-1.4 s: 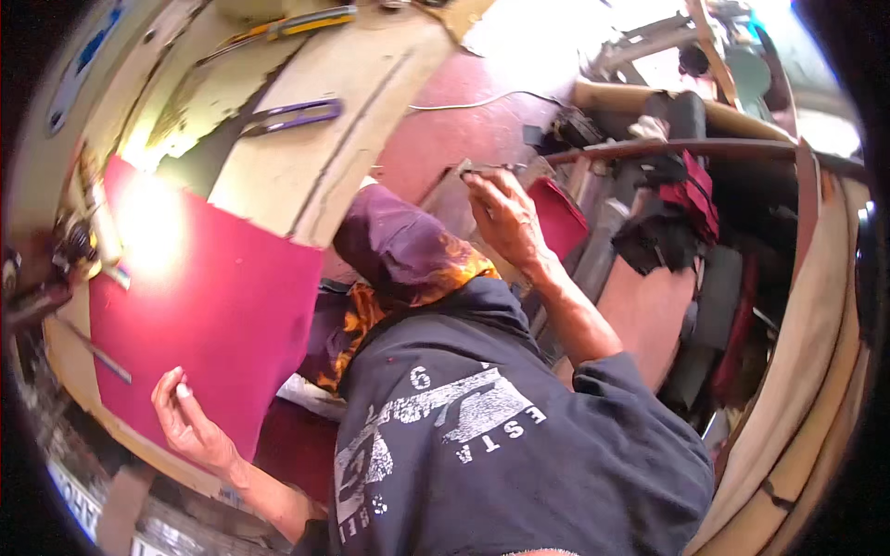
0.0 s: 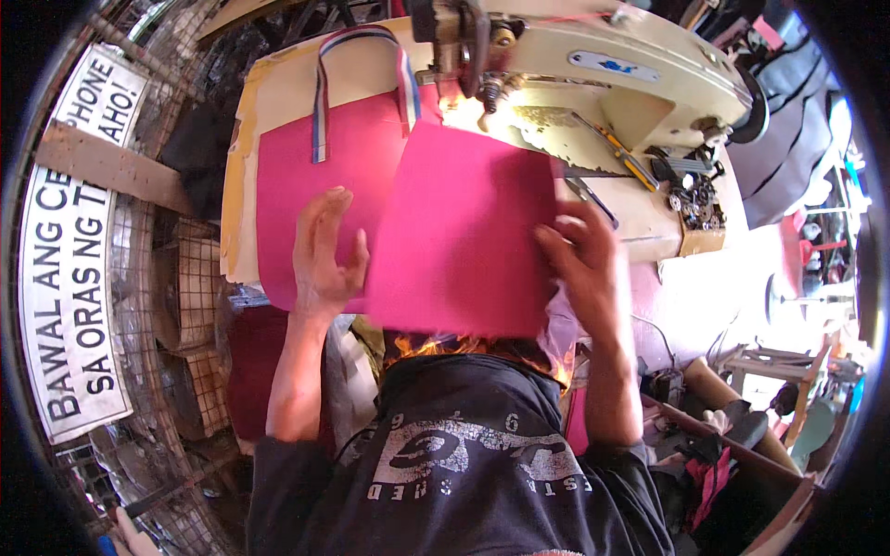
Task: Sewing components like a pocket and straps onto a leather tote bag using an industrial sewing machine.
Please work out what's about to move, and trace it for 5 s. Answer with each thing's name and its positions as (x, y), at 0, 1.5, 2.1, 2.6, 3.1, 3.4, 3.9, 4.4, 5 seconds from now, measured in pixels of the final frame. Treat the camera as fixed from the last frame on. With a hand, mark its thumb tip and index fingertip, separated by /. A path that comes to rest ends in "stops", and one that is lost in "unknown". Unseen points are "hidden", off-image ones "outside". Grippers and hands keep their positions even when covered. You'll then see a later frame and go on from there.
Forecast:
small pink pocket piece: (466, 229) (449, 203) (449, 204) (447, 202) stops
left hand: (364, 234)/(354, 198) (400, 189)/(384, 164) (395, 202)/(397, 183) (397, 201)/(398, 181) (488, 261)/(485, 204) (498, 287)/(484, 203) (464, 296)/(463, 204) (404, 309)/(406, 200) (403, 311)/(400, 201)
right hand: (541, 233)/(548, 213) (511, 198)/(518, 186) (511, 203)/(515, 179) (511, 203)/(516, 178) (509, 203)/(516, 181) (496, 221)/(494, 185) (465, 294)/(475, 224) (421, 300)/(451, 213) (459, 299)/(491, 222)

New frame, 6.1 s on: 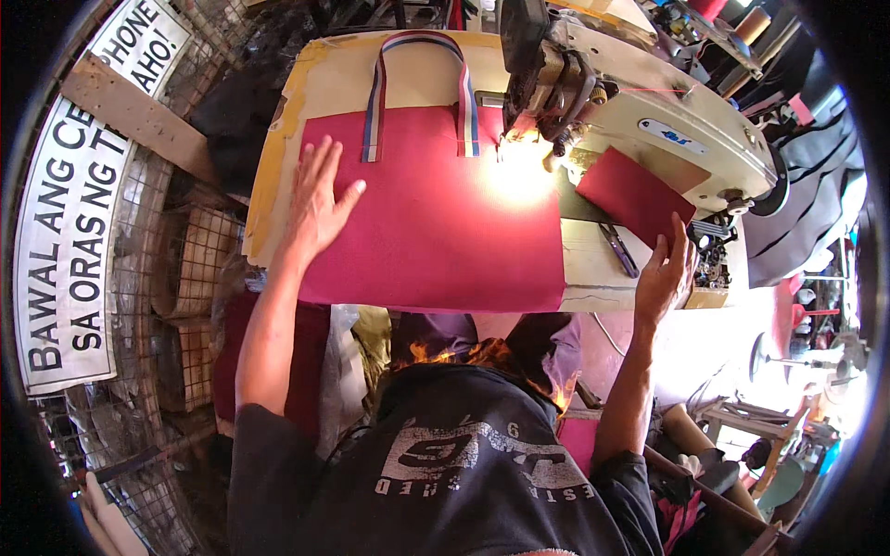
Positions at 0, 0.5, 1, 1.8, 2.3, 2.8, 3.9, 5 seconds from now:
large pink tote bag panel with striped strap: (431, 208) (372, 207) (350, 191) (354, 223) (390, 205) (399, 203) (399, 201) (399, 190)
left hand: (361, 182)/(335, 140) (282, 186)/(256, 161) (219, 185)/(215, 171) (182, 134)/(186, 119) (292, 81)/(278, 77) (300, 96)/(292, 99) (303, 94)/(292, 94) (322, 79)/(313, 66)
right hand: (659, 238)/(675, 214) (508, 286)/(516, 252) (412, 231)/(389, 185) (411, 323)/(386, 302) (454, 275)/(443, 287) (499, 257)/(495, 239) (483, 274)/(493, 226) (481, 247)/(493, 202)

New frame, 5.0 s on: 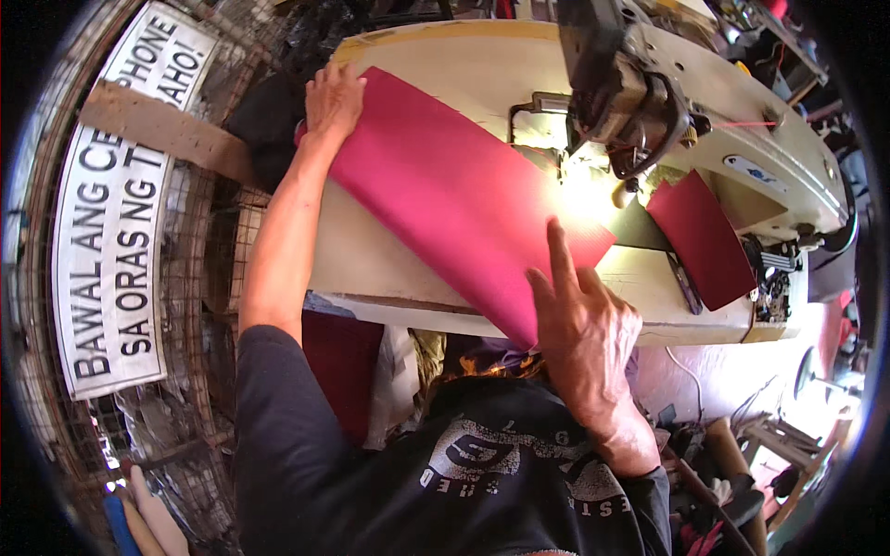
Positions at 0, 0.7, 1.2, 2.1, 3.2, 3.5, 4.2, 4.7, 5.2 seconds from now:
large pink tote bag panel with striped strap: (452, 206) (442, 179) (438, 181) (449, 200) (468, 230) (410, 248) (439, 230) (491, 215) (495, 181)
left hand: (362, 81)/(350, 67) (400, 127)/(382, 100) (410, 146)/(391, 118) (364, 109)/(339, 80) (335, 70)/(339, 65) (266, 120)/(271, 115) (392, 181)/(368, 145) (487, 167)/(470, 121) (470, 207)/(468, 165)
right hand: (539, 283)/(554, 234) (403, 266)/(389, 221) (395, 284)/(388, 220) (449, 355)/(441, 267) (564, 341)/(602, 297) (537, 318)/(549, 281) (494, 299)/(510, 247) (623, 300)/(654, 263) (716, 266)/(720, 247)

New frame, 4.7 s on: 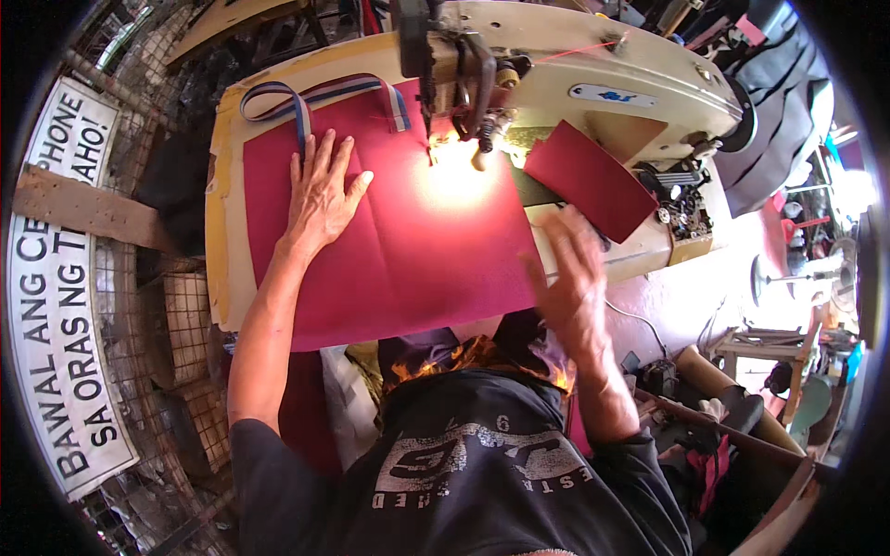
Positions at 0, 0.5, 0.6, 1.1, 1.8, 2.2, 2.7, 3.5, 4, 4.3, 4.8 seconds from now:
large pink tote bag panel with striped strap: (381, 220) (375, 186) stops
small pink pocket piece: (591, 179) (581, 181) (557, 192) (436, 260) (399, 282) (395, 268) (388, 259) (394, 255) stops
left hand: (368, 176)/(346, 138) (353, 214)/(344, 176) (362, 231)/(360, 194) (436, 329)/(443, 285) (325, 230)/(329, 205) (337, 211)/(338, 187) (327, 209)/(309, 191) (330, 216)/(303, 181) (326, 218)/(292, 173) (324, 220)/(291, 173) (330, 225)/(292, 180)
right hand: (524, 259)/(542, 214) (606, 198)/(605, 179) (570, 259)/(564, 232) (513, 307)/(507, 277) (466, 259)/(478, 241) (445, 222)/(459, 194) (427, 197)/(427, 187) (439, 204)/(434, 189) (444, 211)/(436, 192) stops

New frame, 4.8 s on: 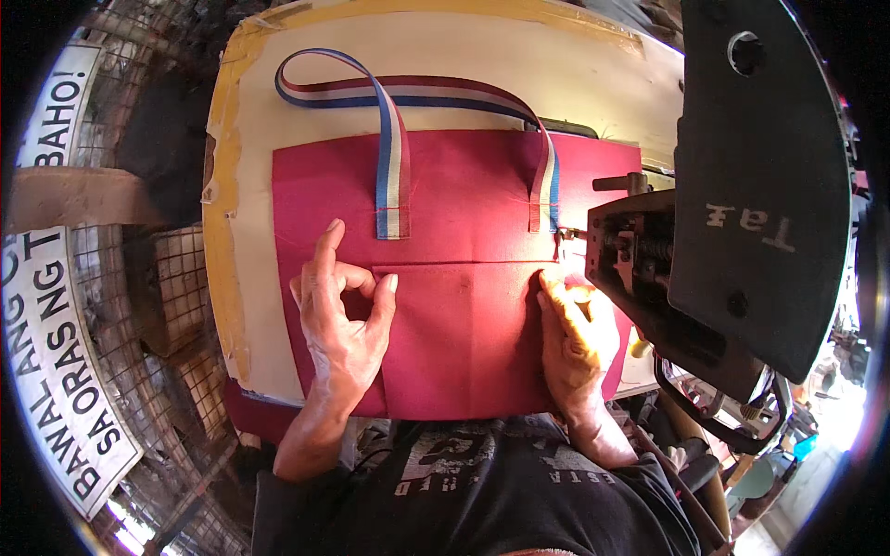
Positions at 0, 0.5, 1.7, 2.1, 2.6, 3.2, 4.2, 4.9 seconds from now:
large pink tote bag panel with striped strap: (462, 247) (462, 247) (462, 247) (467, 262) (466, 277) (464, 290) (468, 304) (475, 301)
left hand: (388, 281)/(340, 221) (387, 279)/(337, 221) (388, 268)/(341, 210) (402, 264)/(421, 244) (449, 290)/(452, 240) (480, 315)/(461, 248) (536, 251)/(547, 240) (533, 251)/(541, 235)
right hand: (543, 300)/(543, 279) (542, 299)/(544, 279) (542, 288)/(543, 274) (543, 297)/(545, 269) (539, 299)/(508, 276) (546, 303)/(526, 277) (483, 377)/(486, 358) (554, 277)/(566, 258)

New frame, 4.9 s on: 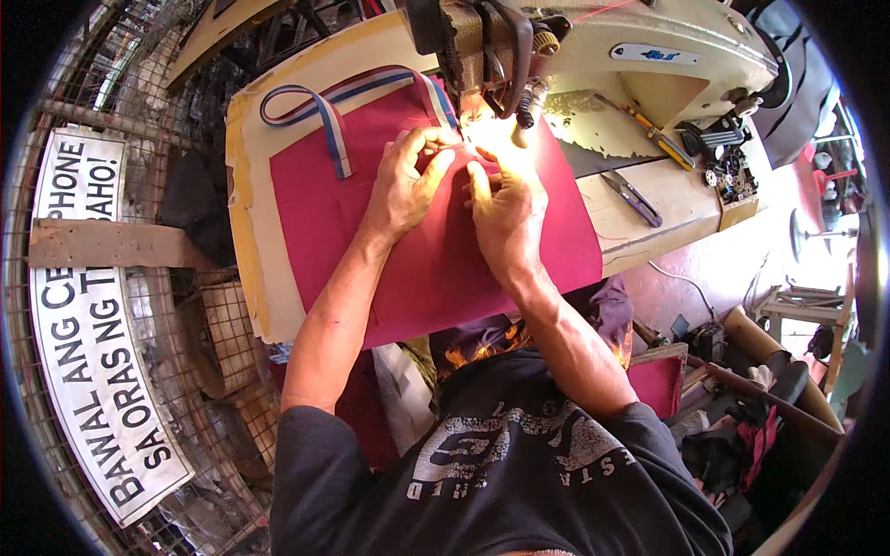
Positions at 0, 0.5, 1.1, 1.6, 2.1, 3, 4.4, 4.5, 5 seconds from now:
right hand: (475, 162)/(478, 145) (470, 168)/(469, 155) (459, 163)/(465, 153) (462, 165)/(464, 155) (465, 160)/(469, 149) (470, 184)/(498, 149) (474, 181)/(474, 167) (476, 181)/(474, 164) (479, 188)/(469, 157)

